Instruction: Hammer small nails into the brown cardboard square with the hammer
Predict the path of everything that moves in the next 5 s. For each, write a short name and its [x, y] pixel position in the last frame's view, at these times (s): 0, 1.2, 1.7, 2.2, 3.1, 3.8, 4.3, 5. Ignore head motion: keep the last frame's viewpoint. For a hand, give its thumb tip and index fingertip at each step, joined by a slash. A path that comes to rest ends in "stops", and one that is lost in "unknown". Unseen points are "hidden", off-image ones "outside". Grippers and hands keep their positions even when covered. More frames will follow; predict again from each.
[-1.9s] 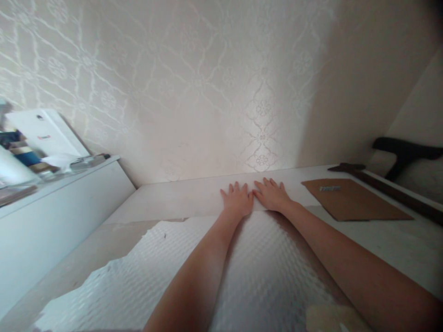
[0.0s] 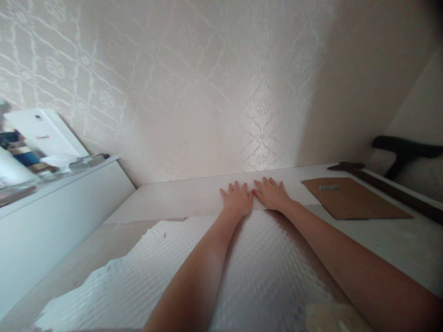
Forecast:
right hand: [254, 190]/[255, 182] [264, 169]/[255, 159] unknown

